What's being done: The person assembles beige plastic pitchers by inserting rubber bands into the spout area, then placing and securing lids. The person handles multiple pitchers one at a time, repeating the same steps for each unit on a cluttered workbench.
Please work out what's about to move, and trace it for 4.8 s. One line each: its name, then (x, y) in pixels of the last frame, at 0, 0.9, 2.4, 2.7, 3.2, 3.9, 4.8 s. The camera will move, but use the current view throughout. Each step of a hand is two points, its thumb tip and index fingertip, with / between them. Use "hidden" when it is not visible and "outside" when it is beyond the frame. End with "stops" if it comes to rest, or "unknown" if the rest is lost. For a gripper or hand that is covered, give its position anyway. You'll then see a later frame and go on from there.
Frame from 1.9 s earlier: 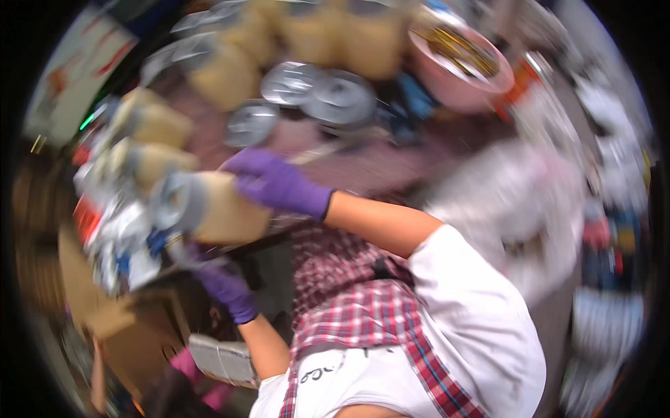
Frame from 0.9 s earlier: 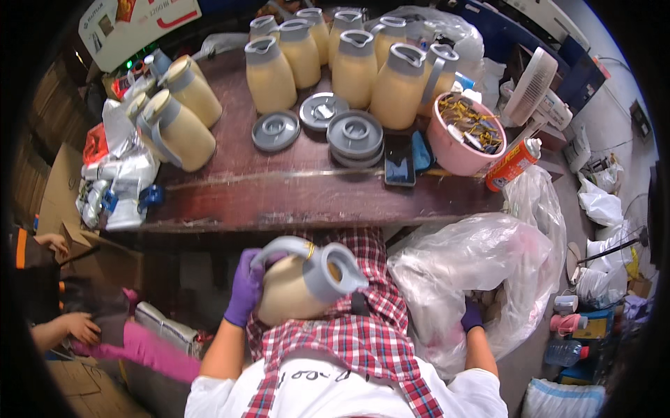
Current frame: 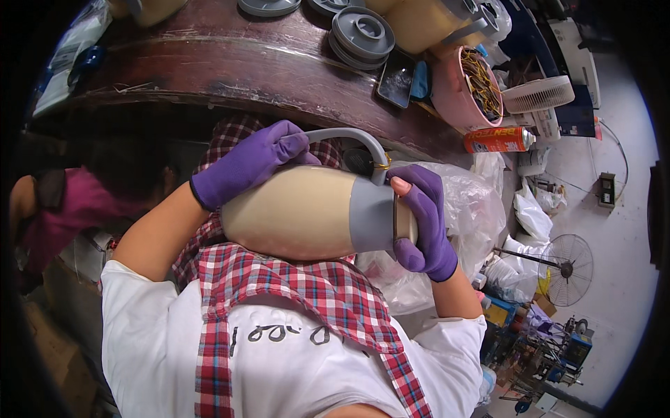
beige pitcher with gray handle: (309, 212) (278, 188) (211, 158) (132, 29) hidden hidden hidden
round gray base cap: outside outside outside outside outside outside (319, 83)
beige pitcher lid: (404, 217) (343, 183) (334, 123) hidden hidden hidden hidden
left hand: (306, 134)/(304, 148) (273, 149)/(265, 142) (245, 197)/(239, 152) (119, 67)/(106, 59) (179, 26)/(153, 4) unknown
right hand: (393, 241)/(394, 180) (350, 165)/(356, 132) (356, 107)/(338, 84) (311, 115)/(298, 106) (314, 119)/(305, 108) (289, 26)/(298, 16) (321, 122)/(330, 112)

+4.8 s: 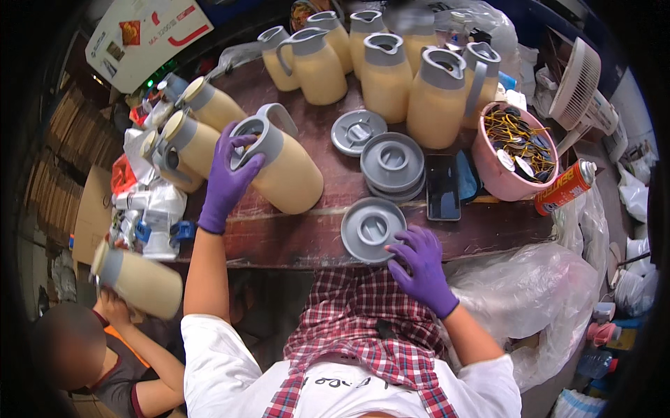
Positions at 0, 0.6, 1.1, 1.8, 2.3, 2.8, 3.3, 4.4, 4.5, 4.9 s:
beige pitcher with gray handle: (385, 79) (398, 87) (313, 316) (308, 317) (311, 325) (293, 313) (328, 308) (325, 327) (332, 327) (310, 315)
round gray base cap: (373, 230) (407, 285) (396, 340) (360, 344) (362, 337) (364, 331) (354, 294) (390, 330) (402, 320) hidden
left hand: (260, 157)/(248, 136) (404, 57)/(380, 49) (250, 323)/(234, 274) (253, 316)/(265, 299) (254, 330)/(266, 323) (233, 327)/(245, 318) (262, 318)/(274, 311) (246, 334)/(260, 312) (259, 354)/(265, 325) (236, 348)/(239, 317)
right hand: (390, 259)/(395, 248) (428, 265)/(429, 257) (422, 347)/(417, 330) (363, 356)/(357, 331) (348, 360)/(336, 335) (373, 340)/(370, 323) (380, 307)/(378, 285) (372, 300)/(365, 269) (371, 288)/(359, 275) (349, 301)/(346, 272)

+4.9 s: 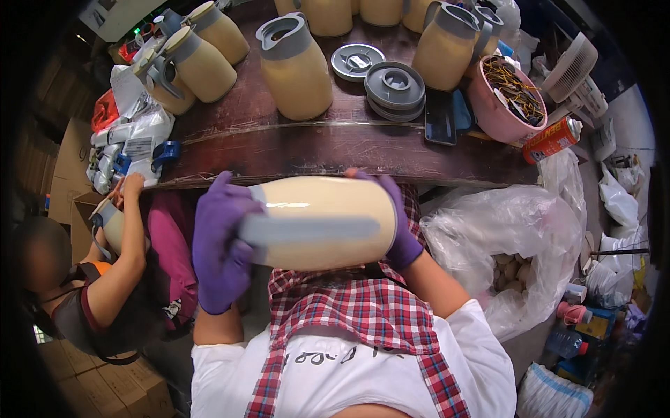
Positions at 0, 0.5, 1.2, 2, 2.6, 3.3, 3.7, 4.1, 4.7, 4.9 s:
beige pitcher with gray handle: (314, 223) (308, 135) (300, 124) (300, 124) (300, 124) (300, 124) (300, 124) (300, 124) (287, 141) (286, 135)
round tag with yellow band: hidden hidden (526, 96) (483, 158) (478, 166) (385, 204) (356, 88) (286, 118) (235, 118) (224, 127)
left hand: (245, 233)/(250, 196) (304, 138)/(330, 125) (365, 250)/(383, 237) (389, 241)/(400, 228) (385, 237)/(396, 225) (305, 216)/(318, 211) (297, 137)/(295, 106) (281, 120)/(276, 99) (219, 127)/(221, 124) (209, 129)/(217, 120)
right hand: (357, 208)/(351, 180) (492, 157)/(480, 143) (533, 92)/(531, 90) (473, 156)/(486, 144) (478, 181)/(484, 155) (392, 202)/(388, 195) (363, 91)/(362, 81) (293, 100)/(283, 83) (283, 122)/(286, 111) (284, 123)/(288, 109)

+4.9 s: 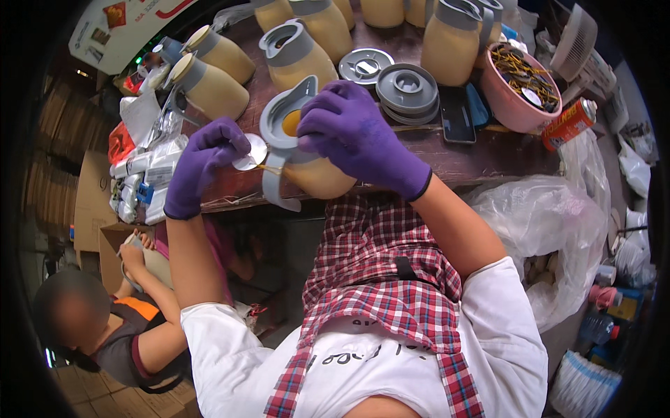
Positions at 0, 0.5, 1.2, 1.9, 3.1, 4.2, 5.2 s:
beige pitcher with gray handle: (309, 152) (304, 153) (303, 152) (283, 148) (362, 238) (350, 262) (318, 250)
beige pitcher lid: hidden hidden hidden hidden (431, 168) (469, 223) (413, 189)
round tag with yellow band: (249, 153) (241, 133) (228, 97) hidden hidden hidden (370, 205)
left hand: (235, 155)/(241, 146) (229, 127)/(224, 115) (217, 94)/(222, 77) (264, 183)/(243, 165) (343, 213)/(347, 204) (352, 200)/(373, 198) (357, 245)/(339, 227)
right hand: (306, 142)/(307, 129) (294, 141)/(298, 128) (286, 139)/(293, 127) (534, 264)/(537, 258) (456, 185)/(457, 161) (446, 260)/(416, 198) (418, 168)/(394, 140)

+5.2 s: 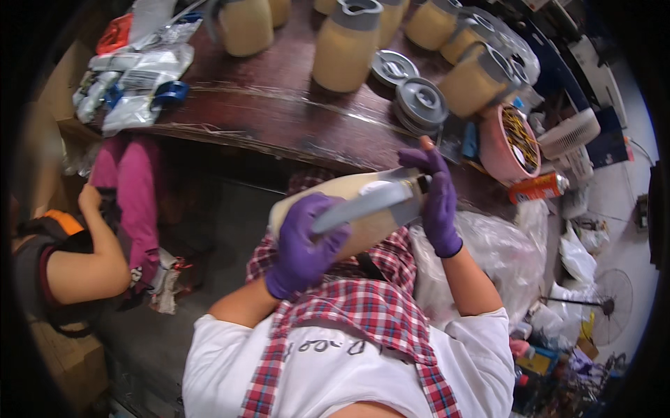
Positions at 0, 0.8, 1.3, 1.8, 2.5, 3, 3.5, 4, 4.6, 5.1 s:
beige pitcher with gray handle: (344, 47) (344, 47) (344, 47) (347, 114) (358, 250) (358, 244) (352, 233) (323, 92) (341, 96) (341, 96)
beige pitcher with gray handle: (345, 212) (91, 168) (91, 168) (91, 168) (91, 168) (91, 168) (91, 168) (91, 168) hidden hidden
beige pitcher lid: (421, 190) (78, 132) (78, 132) (78, 132) (78, 132) hidden hidden hidden hidden hidden
beige pitcher lid: hidden hidden hidden (476, 293) (434, 253) (424, 242) (413, 209) (321, 31) (357, 38) (357, 38)
round tag with yellow band: hidden hidden hidden hidden hidden hidden hidden hidden (534, 154) (370, 180)
left hand: (348, 225)/(332, 201) (247, 47)/(230, 31) (258, 61)/(245, 46) (283, 112)/(291, 94) (352, 203)/(353, 201) (370, 229)/(364, 211) (345, 224)/(342, 215) (301, 152)/(297, 140) (320, 175)/(321, 161) (345, 173)/(372, 178)
right hand: (437, 174)/(418, 142) (422, 255)/(417, 236) (480, 304)/(480, 297) (475, 299)/(483, 290) (437, 254)/(432, 208) (428, 224)/(424, 187) (424, 206)/(407, 182) (518, 156)/(520, 145) (544, 150)/(546, 150) (383, 174)/(381, 170)

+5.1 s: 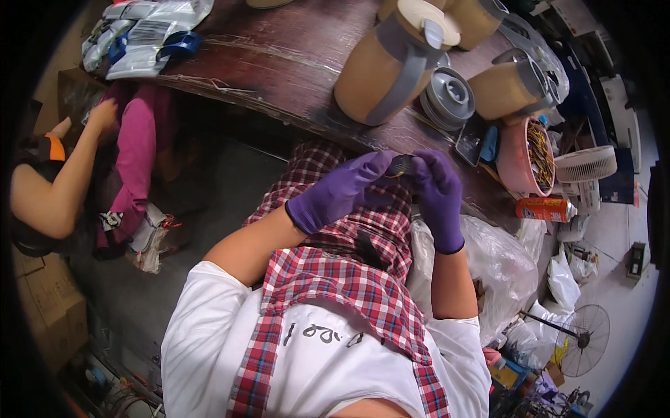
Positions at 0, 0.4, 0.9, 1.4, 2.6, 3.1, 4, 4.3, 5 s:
beige pitcher with gray handle: (385, 71) (385, 71) (385, 71) (385, 71) (367, 62) (344, 53) outside stops
beige pitcher with gray handle: outside outside outside outside outside outside (406, 7) (361, 7) (341, 61)
beige pitcher lid: (429, 21) (429, 21) (429, 21) (429, 21) (405, 11) outside outside stops
round tag with yellow band: (401, 165) (394, 135) (423, 46) hidden hidden hidden hidden hidden hidden
left hand: (378, 154)/(401, 163) (316, 123)/(334, 119) (368, 47)/(380, 38) (399, 59)/(410, 44) (333, 32)/(330, 8) (322, 37)/(308, 7) (436, 6)/outside outside outside
right hand: (416, 162)/(412, 156) (405, 131)/(405, 120) (435, 52)/(446, 15) (442, 52)/(432, 19) (384, 96)/(420, 64) (361, 82)/(391, 49) (383, 140)/(379, 122) (386, 134)/(380, 118) (419, 253)/(419, 234)

